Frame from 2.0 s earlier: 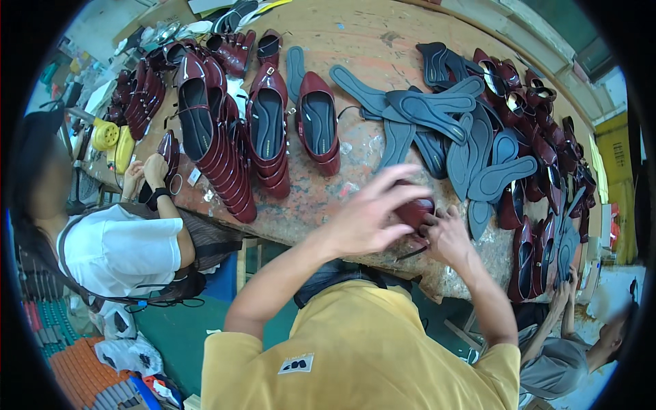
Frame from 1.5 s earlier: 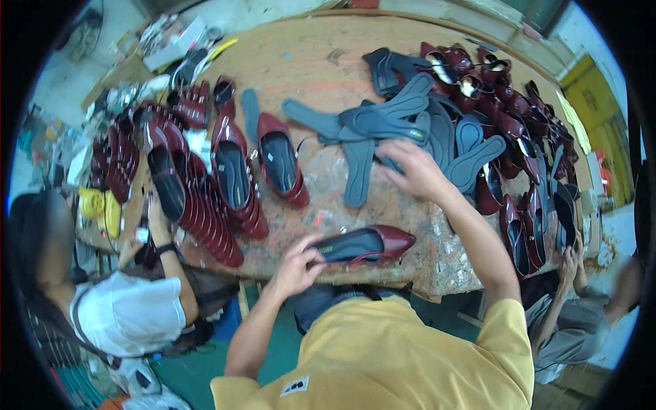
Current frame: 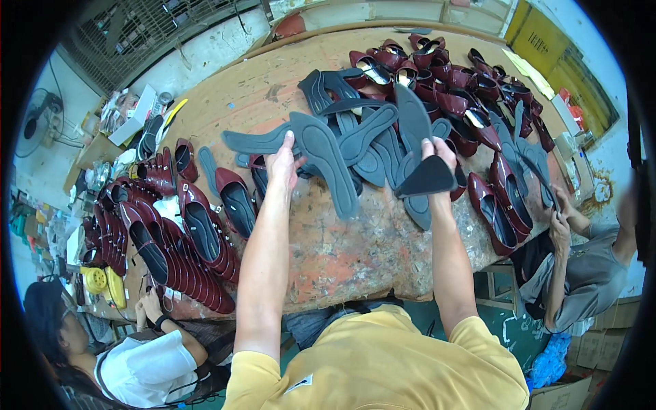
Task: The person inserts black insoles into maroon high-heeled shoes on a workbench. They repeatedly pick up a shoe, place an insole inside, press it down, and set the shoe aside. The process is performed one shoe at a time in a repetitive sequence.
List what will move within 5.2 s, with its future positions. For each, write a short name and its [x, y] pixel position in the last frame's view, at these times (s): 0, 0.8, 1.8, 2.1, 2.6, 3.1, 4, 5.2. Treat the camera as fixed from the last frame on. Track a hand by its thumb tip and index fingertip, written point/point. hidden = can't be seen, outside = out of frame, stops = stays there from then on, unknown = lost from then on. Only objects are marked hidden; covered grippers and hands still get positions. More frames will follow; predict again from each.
maroon pointed shoe: hidden hidden [335, 262] [327, 266] [328, 265] [325, 265] [334, 262] [397, 227]
black insole: [418, 143] [462, 148] [415, 232] [363, 234] [325, 268] [323, 266] [332, 262] hidden
black insole: [324, 161] [373, 189] [331, 170] stops
left hand: [291, 131]/[288, 129] [358, 195]/[359, 175] [300, 296]/[302, 281] [328, 306]/[338, 291] [301, 289]/[287, 268] [304, 300]/[298, 278] [312, 294]/[330, 271] [383, 248]/[401, 214]
right hand: [423, 136]/[421, 139] [458, 157]/[453, 154] [406, 215]/[411, 201] [367, 244]/[363, 231] [321, 273]/[314, 271] [343, 270]/[336, 248] [359, 272]/[349, 243] [392, 253]/[371, 232]

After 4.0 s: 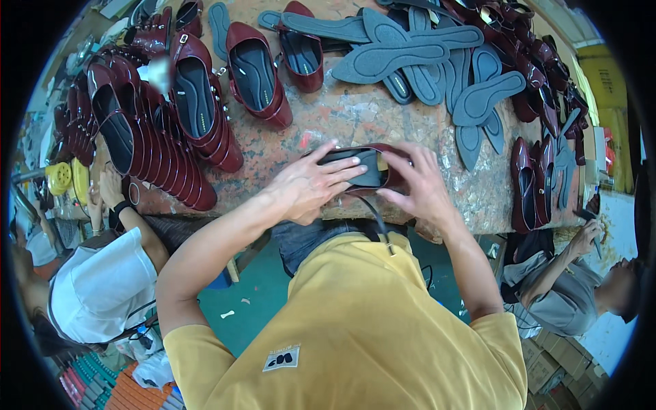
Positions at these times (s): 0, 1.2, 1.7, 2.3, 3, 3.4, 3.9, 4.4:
maroon pointed shoe: [364, 169] [475, 162] [351, 165] [351, 169] [290, 27] stops
maroon pointed shoe: hidden hidden hidden hidden [504, 22] [507, 22] [477, 50] [368, 165]
black insole: [359, 168] hidden [340, 163] [339, 168] [288, 35] [293, 32] stops
black insole: hidden hidden hidden hidden [446, 95] [426, 156] [443, 158] [441, 136]
left hand: [318, 200]/[347, 177] [452, 178]/[504, 154] [314, 184]/[308, 142] [306, 182]/[295, 167] [319, 69]/[298, 65] [489, 45]/[490, 27] [414, 87]/[411, 68] [356, 209]/[366, 188]
right hand: [385, 189]/[387, 152] [428, 182]/[418, 150] [399, 209]/[375, 171] [371, 178]/[364, 145] [455, 91]/[461, 83] [413, 170]/[437, 153] [432, 161]/[452, 156] [436, 137]/[441, 127]

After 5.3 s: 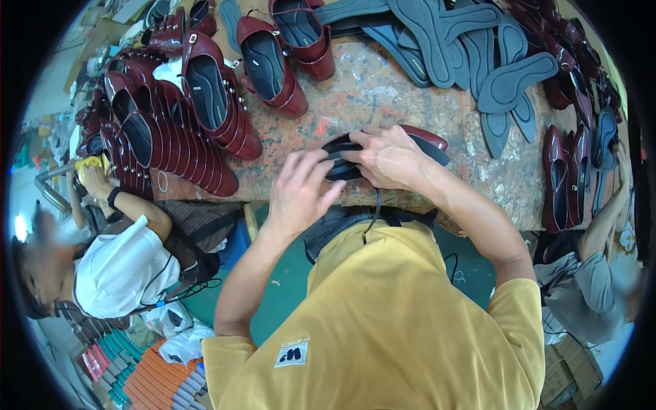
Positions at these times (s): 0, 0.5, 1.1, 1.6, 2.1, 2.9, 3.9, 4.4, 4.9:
maroon pointed shoe: [377, 154] [375, 151] [375, 151] [386, 155] [413, 125] [445, 149] [280, 16] [283, 10] [283, 10]
maroon pointed shoe: hidden hidden hidden hidden hidden hidden [590, 90] [596, 97] [478, 82]
black insole: [379, 154] [372, 151] [375, 151] [397, 150] hidden hidden [280, 13] stops
black insole: hidden hidden hidden hidden hidden [545, 87] [546, 92] [580, 72] [521, 166]
black insole: hidden hidden hidden hidden hidden hidden hidden [493, 28] [404, 79]
left hand: [337, 189]/[330, 161] [359, 184]/[379, 148] [346, 186]/[374, 161] [379, 185]/[414, 155] [407, 151]/[426, 94] [427, 175]/[483, 155] [311, 44]/[295, 49] [399, 132]/[393, 86] [380, 123]/[383, 112]
right hand: [364, 170]/[353, 161] [399, 154]/[396, 120] [401, 173]/[398, 133] [418, 172]/[419, 118] [432, 166]/[430, 147] [436, 177]/[427, 159] [497, 80]/[506, 67] [546, 53]/[541, 48] [450, 135]/[437, 109]

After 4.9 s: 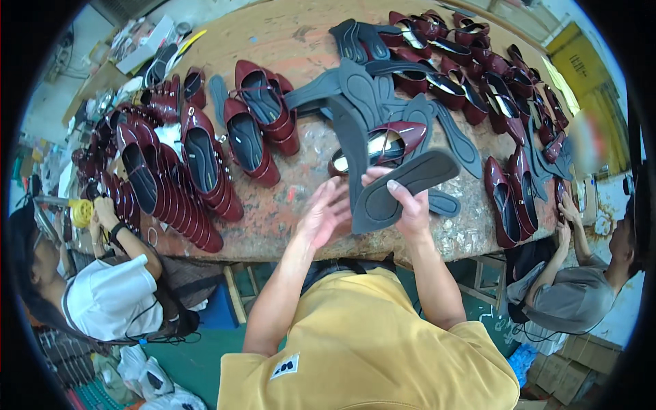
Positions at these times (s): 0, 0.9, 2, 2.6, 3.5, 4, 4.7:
maroon pointed shoe: [381, 147] [381, 147] [381, 147] [381, 147] [342, 181] [324, 213] [324, 210]
black insole: [408, 184] [358, 162] [381, 154] [324, 159] [418, 205] [359, 187] [327, 213]
black insole: [351, 149] [373, 137] [287, 175] [295, 92] stops
left hand: [335, 186]/[339, 178] [345, 183]/[329, 172] [324, 160]/[310, 141] [332, 185]/[334, 183] [307, 223]/[303, 217] [324, 263]/[332, 250] [302, 253]/[293, 231]
right hand: [387, 186]/[376, 168] [349, 188]/[358, 163] [377, 168]/[370, 164] [341, 212]/[341, 194] [419, 198]/[428, 196] [380, 201]/[379, 187] [321, 235]/[305, 226]

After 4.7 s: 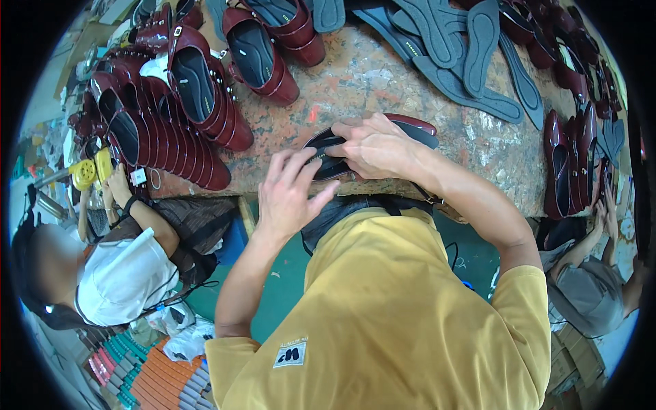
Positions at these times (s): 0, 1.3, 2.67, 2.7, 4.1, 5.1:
maroon pointed shoe: [369, 147] [366, 145] [499, 154] [494, 154] outside outside
maroon pointed shoe: hidden hidden outside outside [498, 13] [363, 148]
black insole: [369, 146] [382, 142] hidden hidden outside outside
black insole: [480, 46] [480, 46] [480, 46] [480, 46] [498, 139] [402, 145]
left hand: [328, 188]/[318, 161] [360, 179]/[393, 142] [469, 166]/[528, 145] [466, 164]/[524, 143] outside [344, 201]/[359, 190]
right hand: [352, 166]/[333, 152] [404, 161]/[403, 102] [445, 165]/[425, 118] [444, 165]/[423, 121] [462, 143]/[457, 131] [407, 160]/[396, 139]

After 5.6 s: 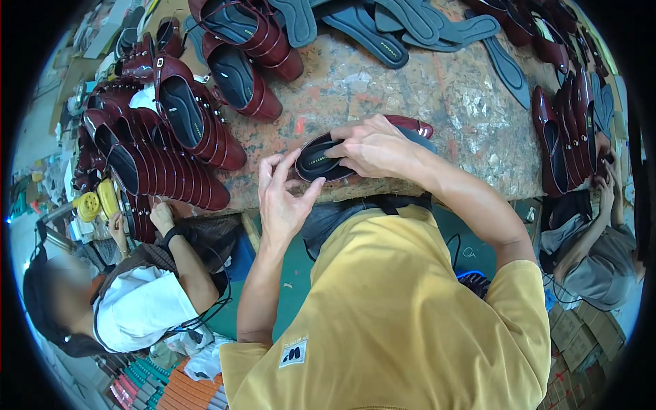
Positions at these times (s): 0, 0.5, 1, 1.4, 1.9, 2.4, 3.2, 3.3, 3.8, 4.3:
maroon pointed shoe: [359, 150] [354, 149] [375, 141] [366, 145] [363, 146] [426, 102] [350, 144] [348, 143] [226, 2] [221, 6]
black insole: [412, 14] [412, 14] [412, 14] [412, 14] [412, 14] [412, 14] outside outside [365, 44] [384, 38]
black insole: [357, 152] [343, 151] [341, 155] [354, 147] [348, 150] [343, 149] [335, 146] [336, 147] [229, 1] [219, 9]
black insole: hidden hidden hidden hidden hidden hidden hidden hidden [434, 42] [480, 41]
left hand: [320, 180]/[301, 152] [331, 184]/[336, 152] [348, 190]/[352, 159] [342, 194]/[366, 158] [373, 176]/[391, 150] [413, 144]/[447, 81] [307, 167]/[298, 142] [305, 175]/[289, 166] [269, 22]/[238, 12] [370, 44]/[390, 18]
right hand: [348, 164]/[330, 156] [378, 155]/[368, 125] [363, 171]/[356, 152] [403, 165]/[396, 104] [401, 163]/[398, 101] [422, 152]/[407, 121] outside outside [438, 42]/[441, 34] [490, 37]/[500, 22]

